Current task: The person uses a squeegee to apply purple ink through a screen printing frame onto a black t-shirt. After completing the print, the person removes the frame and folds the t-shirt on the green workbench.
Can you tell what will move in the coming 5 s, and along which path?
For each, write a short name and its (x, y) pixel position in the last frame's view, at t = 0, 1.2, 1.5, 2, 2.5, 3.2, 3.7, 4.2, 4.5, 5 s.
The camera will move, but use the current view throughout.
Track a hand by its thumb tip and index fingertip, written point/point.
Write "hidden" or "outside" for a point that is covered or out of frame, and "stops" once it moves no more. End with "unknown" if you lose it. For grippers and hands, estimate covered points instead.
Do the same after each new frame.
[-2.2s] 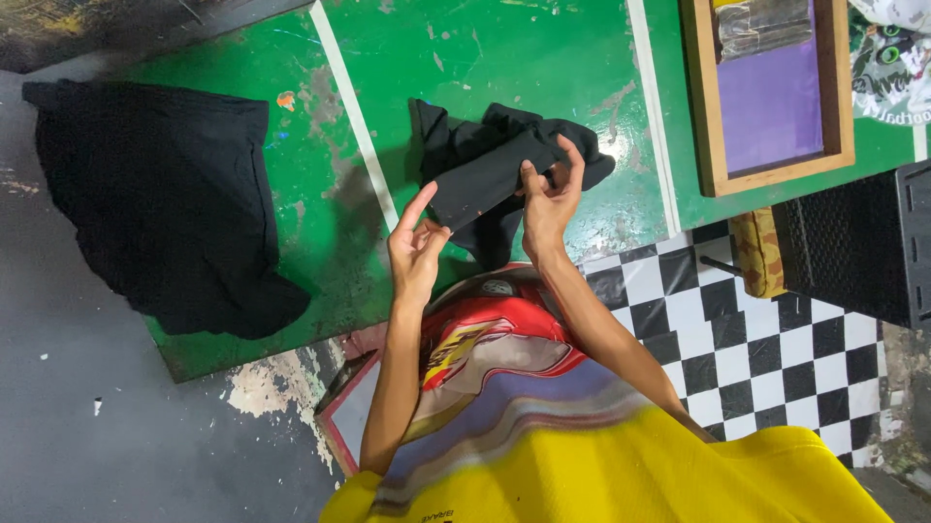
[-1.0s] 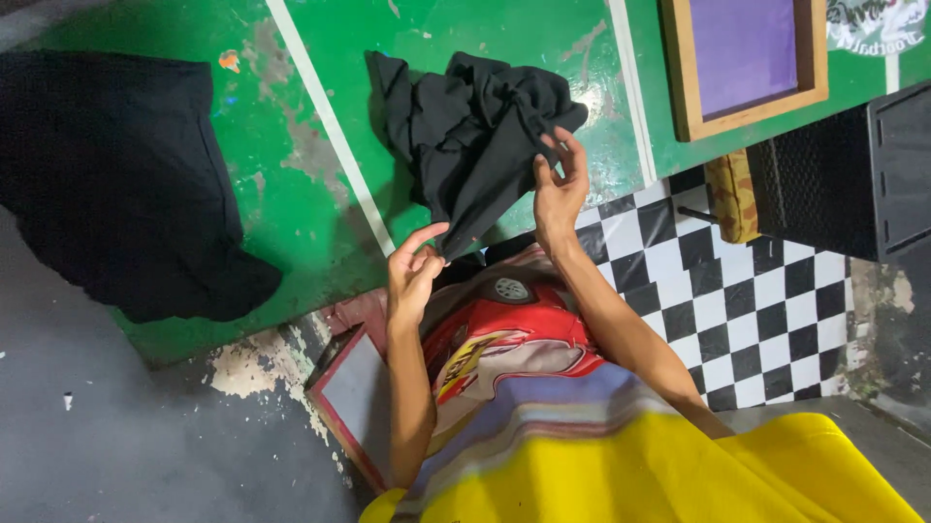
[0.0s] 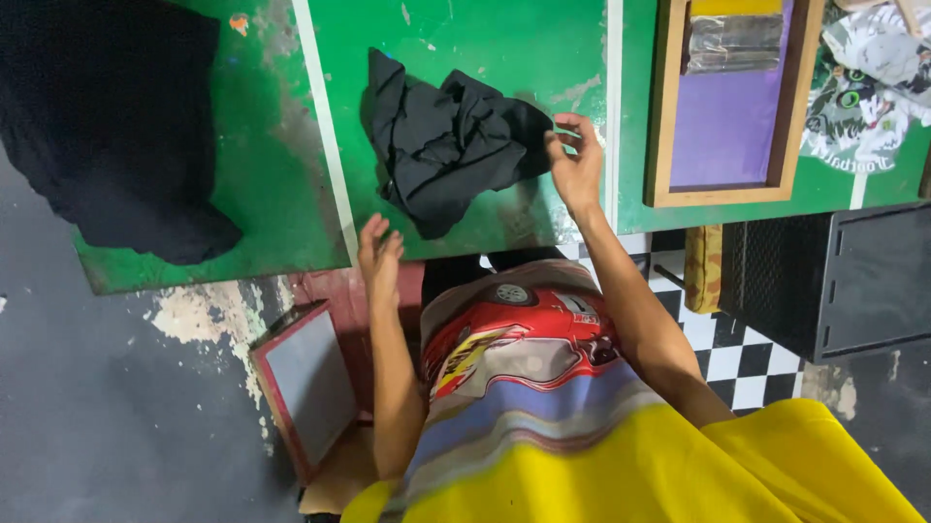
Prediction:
black t-shirt: (454, 142) (495, 153) (484, 110) (489, 128) (498, 129) (480, 105) (452, 97) (454, 77) (460, 92) (463, 108)
left hand: (394, 240)/(375, 217) (481, 184)/(466, 170) (391, 124)/(373, 149) (548, 166)/(566, 126) (527, 139)/(528, 77) (426, 41)/(436, 50) (324, 9)/(341, 21) (510, 136)/(506, 109) (470, 115)/(466, 121) (391, 79)/(398, 98)
right hand: (548, 134)/(556, 117) (522, 188)/(530, 185) (588, 130)/(580, 142) (553, 171)/(552, 145) (560, 146)/(553, 138) (556, 117)/(562, 127) (558, 127)/(561, 136) (509, 126)/(511, 137) (513, 136)/(518, 145) (547, 139)/(563, 152)

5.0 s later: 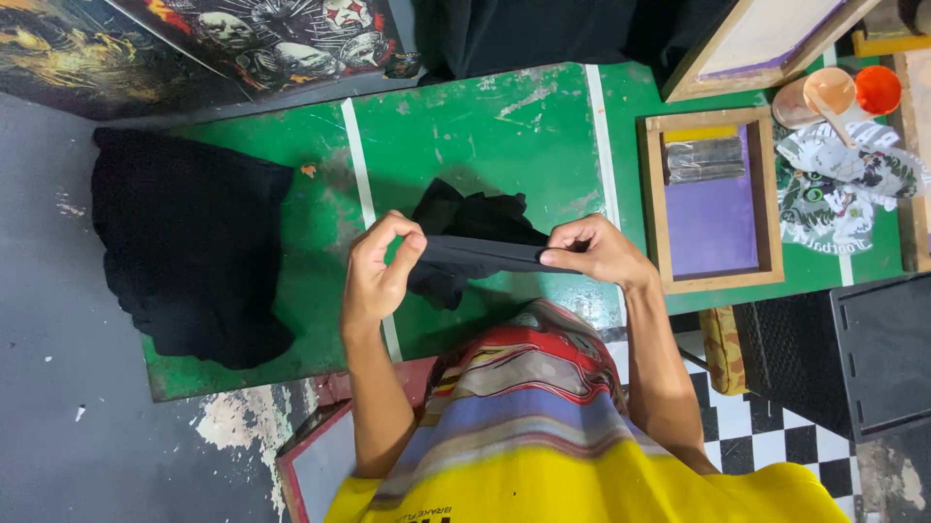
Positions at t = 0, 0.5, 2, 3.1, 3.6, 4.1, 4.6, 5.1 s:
black t-shirt: (473, 244) (469, 249) (479, 253) (480, 252) (476, 270) (461, 269) stops
left hand: (422, 233)/(426, 245) (366, 225)/(377, 239) (363, 253)/(363, 278) (485, 305)/(488, 288) (436, 286)/(432, 303) (332, 280)/(333, 306) (476, 284)/(476, 243) (438, 283)/(431, 294)
right hand: (540, 258)/(555, 267) (562, 264)/(578, 273) (549, 268)/(562, 278) (487, 303)/(487, 305) (515, 282)/(521, 291) (560, 259)/(568, 267) (496, 279)/(499, 282) (510, 277)/(519, 283)

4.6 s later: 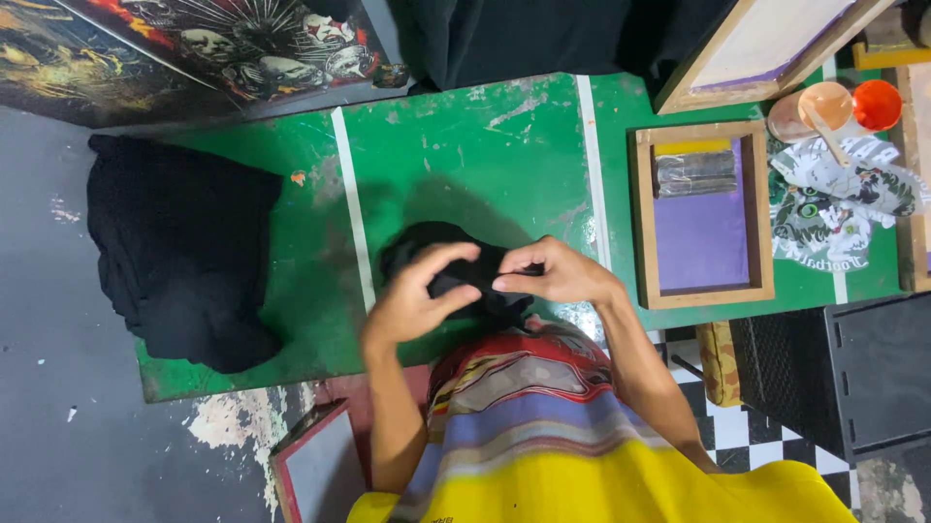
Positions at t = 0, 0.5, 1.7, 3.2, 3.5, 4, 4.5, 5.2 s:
black t-shirt: (458, 270) (462, 274) (456, 267) (482, 215) (486, 234) (480, 243) (480, 294) (521, 307)
left hand: (476, 292)/(476, 251) (438, 290)/(431, 301) (478, 287)/(476, 299) (453, 318)/(441, 319) (438, 280)/(437, 263) (453, 260)/(420, 221) (447, 270)/(447, 274) (475, 318)/(475, 293)
right hand: (496, 287)/(499, 289) (510, 285)/(519, 291) (516, 289)/(521, 294) (496, 306)/(528, 262) (512, 307)/(504, 303) (526, 249)/(550, 226) (503, 319)/(515, 299) (593, 317)/(572, 273)

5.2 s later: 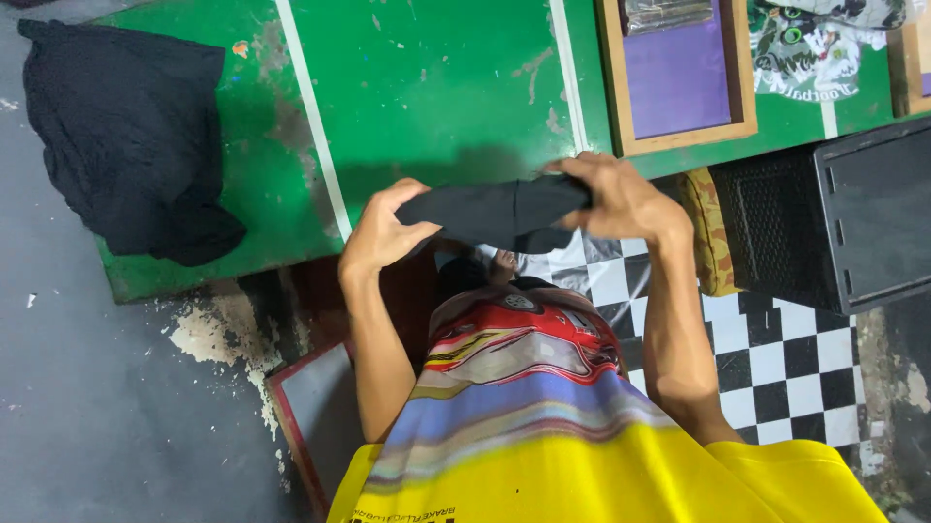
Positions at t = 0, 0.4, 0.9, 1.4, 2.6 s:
black t-shirt: (487, 215) (493, 219) (497, 214) (481, 223) (464, 84)
left hand: (439, 229)/(438, 202) (471, 233)/(469, 191) (367, 240)/(362, 247) (338, 223)/(338, 218) (388, 78)/(358, 52)
right hand: (564, 222)/(543, 173) (531, 182)/(515, 181) (634, 167)/(622, 164) (616, 184)/(621, 182) (519, 79)/(550, 43)

